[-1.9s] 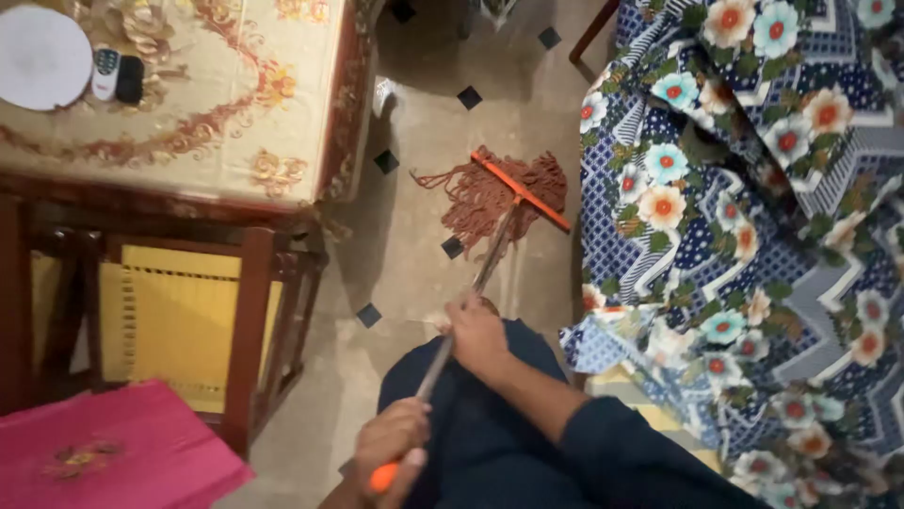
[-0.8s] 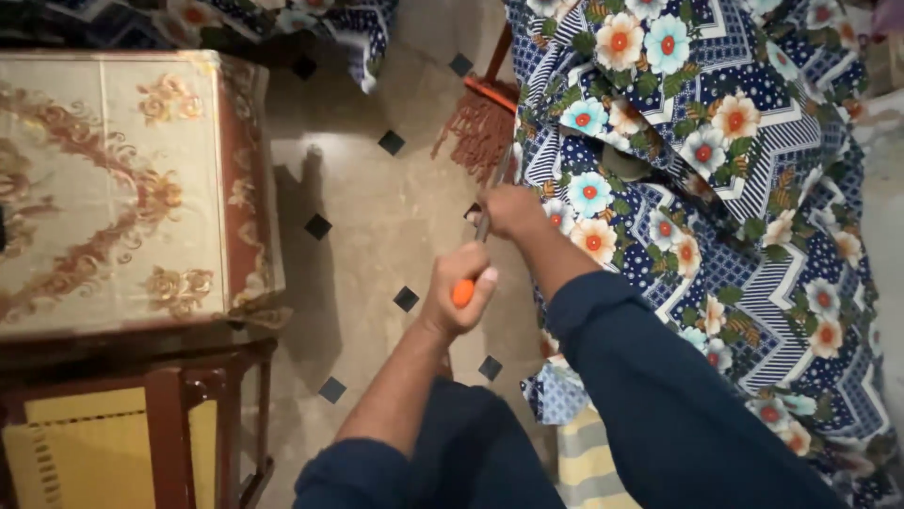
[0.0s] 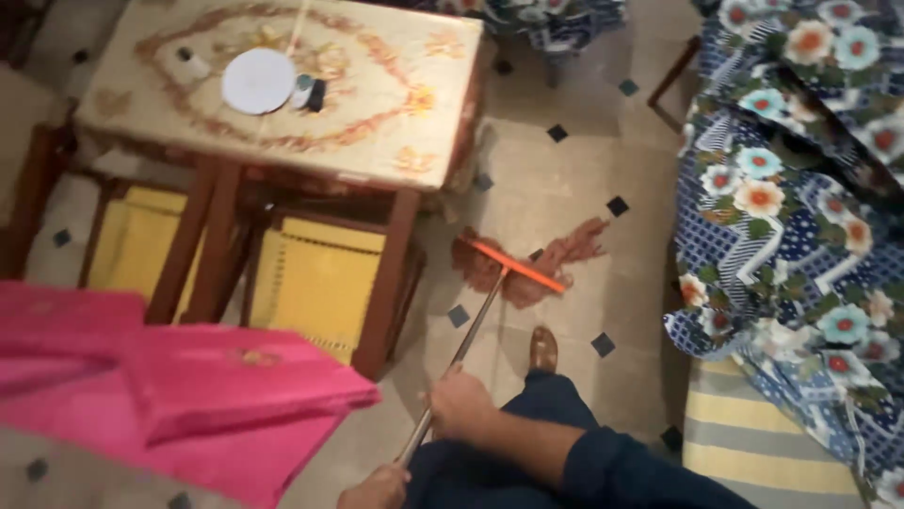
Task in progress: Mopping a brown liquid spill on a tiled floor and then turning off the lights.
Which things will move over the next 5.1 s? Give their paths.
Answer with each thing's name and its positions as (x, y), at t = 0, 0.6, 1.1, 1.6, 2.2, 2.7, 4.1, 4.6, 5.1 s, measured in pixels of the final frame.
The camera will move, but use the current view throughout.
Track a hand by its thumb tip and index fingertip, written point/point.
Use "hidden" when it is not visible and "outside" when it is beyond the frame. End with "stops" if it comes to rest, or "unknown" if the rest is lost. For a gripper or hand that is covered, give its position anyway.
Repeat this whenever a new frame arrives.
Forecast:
orange string mop with metal handle: (476, 324) (492, 263) (537, 192) (490, 458) outside (645, 361) outside outside outside
left hand: (411, 480)/(412, 473) (473, 411)/(476, 402) (558, 269)/(550, 273) outside outside (619, 485)/(619, 487) outside outside outside
right hand: (430, 403)/(437, 398) (486, 334)/(487, 327) (535, 242)/(538, 234) outside outside (604, 395)/(612, 388) (555, 497)/(560, 490) outside outside

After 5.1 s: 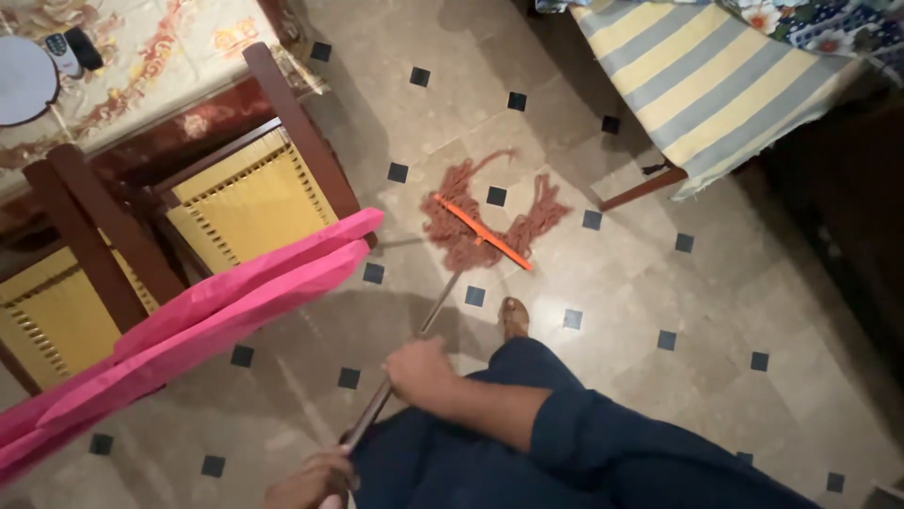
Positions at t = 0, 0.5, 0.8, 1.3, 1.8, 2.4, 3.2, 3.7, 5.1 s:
orange string mop with metal handle: (436, 307) (506, 232) (595, 149) (582, 237) outside (591, 487) (756, 422) outside (828, 319)
left hand: (339, 484)/(338, 494) (434, 376)/(440, 379) (597, 213)/(593, 218) (572, 373)/(571, 380) outside outside outside outside (809, 433)/(808, 446)
right hand: (391, 374)/(405, 376) (467, 308)/(472, 304) (565, 195)/(570, 193) (541, 293)/(545, 291) outside (509, 496)/(518, 490) (672, 434)/(680, 430) outside (752, 366)/(760, 353)

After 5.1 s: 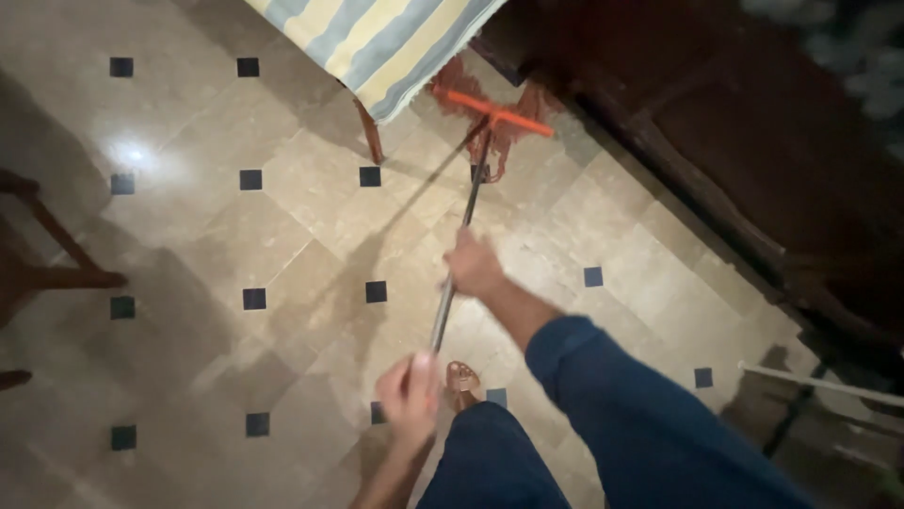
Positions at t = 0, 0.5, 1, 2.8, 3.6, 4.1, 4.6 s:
orange string mop with metal handle: (470, 206) (328, 491) (364, 482) (364, 429) (632, 213) (437, 395) (369, 489)
right hand: (440, 290)/(455, 270) outside outside (286, 491)/(313, 483) (581, 268)/(585, 266) (357, 482)/(364, 468) outside

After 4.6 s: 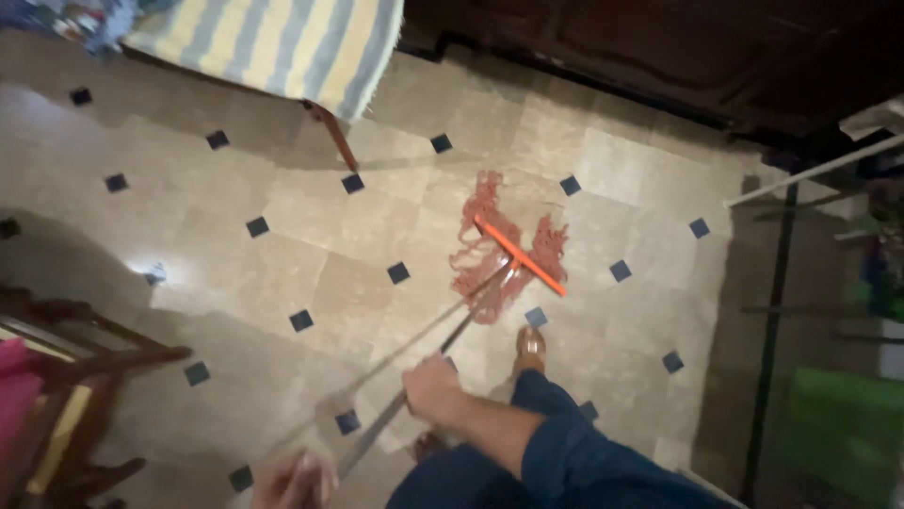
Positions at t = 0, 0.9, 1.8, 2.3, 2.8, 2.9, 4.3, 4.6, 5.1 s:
orange string mop with metal handle: (459, 329) (694, 139) (532, 441) (712, 329) (830, 237) (812, 257) (787, 387) (886, 334) (825, 420)
left hand: (297, 482)/(301, 503) (677, 204)/(671, 226) unknown
right hand: (414, 398)/(418, 391) (647, 210)/(657, 192) (485, 505)/(487, 502) (654, 376)/(660, 356) (767, 283)/(763, 279) (742, 310)/(738, 302) (685, 414)/(685, 408) (778, 343)/(788, 350) (726, 441)/(733, 435)

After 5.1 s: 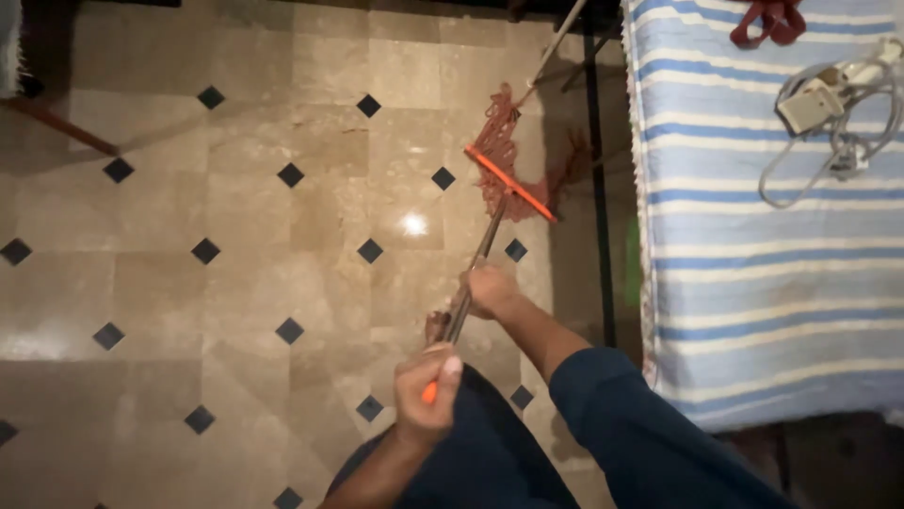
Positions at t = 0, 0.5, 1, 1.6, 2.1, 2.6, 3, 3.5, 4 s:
orange string mop with metal handle: (486, 242) (346, 496) (492, 369) (599, 319) outside outside outside outside outside
left hand: (449, 362)/(446, 378) outside (343, 437)/(357, 469) (553, 379)/(554, 403) outside outside outside outside outside
right hand: (450, 299)/(463, 291) outside (429, 378)/(431, 377) (546, 330)/(547, 330) outside outside outside outside outside

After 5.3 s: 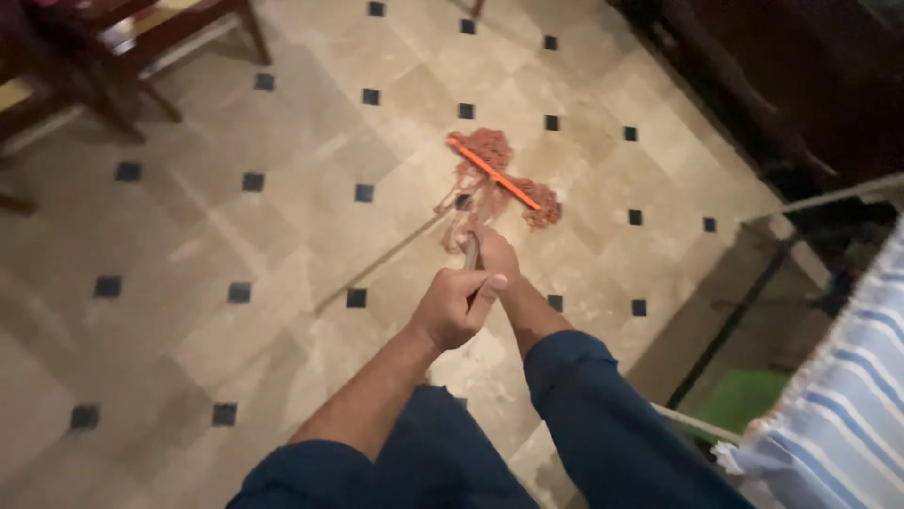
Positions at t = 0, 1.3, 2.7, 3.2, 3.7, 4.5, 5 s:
orange string mop with metal handle: (477, 222) (238, 321) outside (158, 242) (211, 48) outside (26, 437)
left hand: (500, 287)/(490, 300) (196, 429)/(203, 451) outside (97, 416)/(109, 435) (175, 85)/(186, 119) outside outside
right hand: (462, 245)/(465, 234) (269, 380)/(274, 338) outside (197, 333)/(199, 326) (253, 128)/(260, 124) outside outside

